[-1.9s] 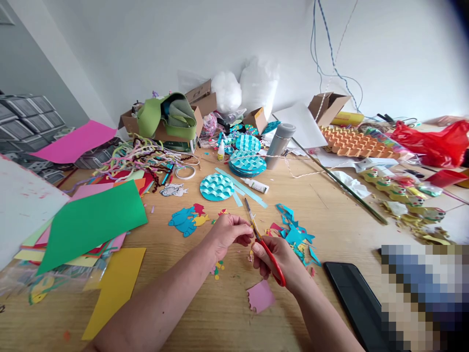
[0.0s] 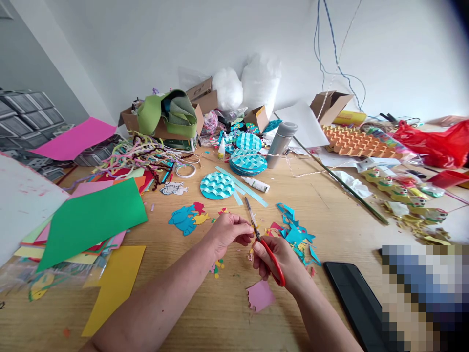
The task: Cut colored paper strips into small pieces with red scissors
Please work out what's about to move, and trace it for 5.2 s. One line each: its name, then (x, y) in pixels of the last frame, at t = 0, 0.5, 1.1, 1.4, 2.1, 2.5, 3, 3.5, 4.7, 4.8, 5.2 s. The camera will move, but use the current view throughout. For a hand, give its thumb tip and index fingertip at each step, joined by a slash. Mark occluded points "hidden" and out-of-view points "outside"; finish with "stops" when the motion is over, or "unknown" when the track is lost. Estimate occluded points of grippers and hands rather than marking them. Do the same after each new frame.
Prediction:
red-handled scissors: (267, 252) (267, 252) (267, 252) (267, 253) (271, 249) (271, 248) (275, 242) (277, 240) (277, 240) stops
small yellow paper strip: hidden hidden hidden hidden (237, 239) (237, 239) (237, 239) (238, 241) (247, 234) (253, 241) (256, 247)
left hand: (254, 229)/(252, 229) (254, 230)/(251, 230) (253, 229)/(250, 228) (251, 228)/(249, 228) (217, 250)/(220, 252) (218, 253)/(213, 255) (234, 239)/(242, 236) (232, 236)/(237, 234) (246, 234)/(244, 226) (253, 239)/(250, 228) (260, 243)/(253, 238)
right hand: (247, 248)/(258, 259) (247, 249)/(259, 259) (247, 248)/(258, 259) (247, 250)/(259, 259) (250, 241)/(263, 256) (251, 240)/(265, 256) (256, 232)/(265, 248) (259, 228)/(265, 245) (255, 233)/(261, 236) stops

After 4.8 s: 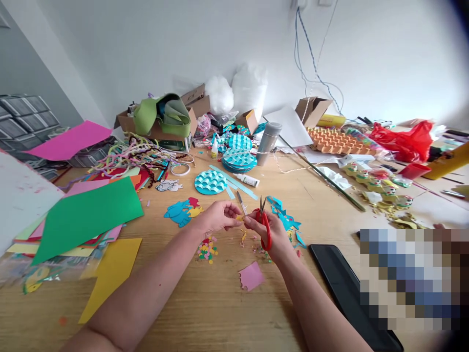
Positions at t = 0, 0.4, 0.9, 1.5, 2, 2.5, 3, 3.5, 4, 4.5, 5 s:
red-handled scissors: (265, 223) (267, 224) (255, 232) stops
small yellow paper strip: (240, 218) (243, 222) (240, 202) (240, 206) (239, 206) (239, 206) (238, 206) (238, 207) (238, 209) stops
left hand: (243, 224)/(241, 216) (249, 226)/(243, 224) (241, 208)/(237, 205) (245, 213)/(240, 210) (244, 213)/(240, 213) stops
right hand: (244, 219)/(248, 220) (246, 217)/(251, 218) (239, 224)/(244, 237) (236, 227)/(244, 238) stops

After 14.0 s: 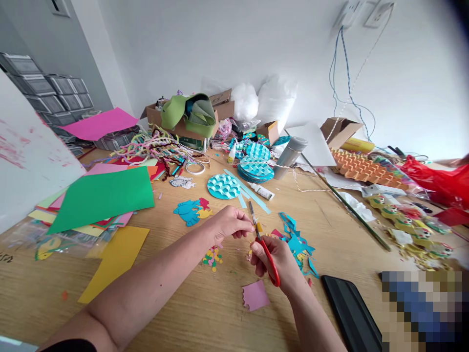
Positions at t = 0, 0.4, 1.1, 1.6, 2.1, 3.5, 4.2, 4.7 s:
left hand: (255, 229)/(252, 230) (254, 227)/(252, 228) (255, 227)/(252, 229) (255, 228)/(252, 229) (255, 226)/(251, 227) (212, 249)/(211, 252) (212, 233)/(218, 226) (251, 228)/(252, 226)

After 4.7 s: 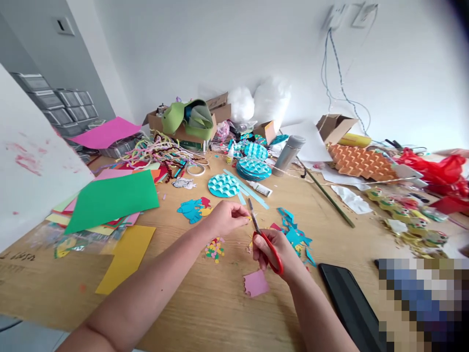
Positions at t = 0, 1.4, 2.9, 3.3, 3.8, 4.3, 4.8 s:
red-handled scissors: (266, 243) (285, 231) (284, 232) (278, 237) (279, 239) (270, 242) (268, 242)
small yellow paper strip: (249, 217) (261, 227) (261, 225) (263, 224) (257, 224) (251, 209) (255, 209)
left hand: (250, 221)/(250, 219) (261, 233)/(260, 230) (259, 224)/(258, 223) (264, 218)/(261, 228) (260, 220)/(258, 224) (256, 211)/(251, 214) (256, 211)/(252, 211)
right hand: (248, 239)/(256, 252) (265, 223)/(271, 226) (266, 220)/(269, 225) (268, 223)/(272, 227) (265, 224)/(270, 227) (253, 232)/(255, 247) (250, 230)/(254, 248)

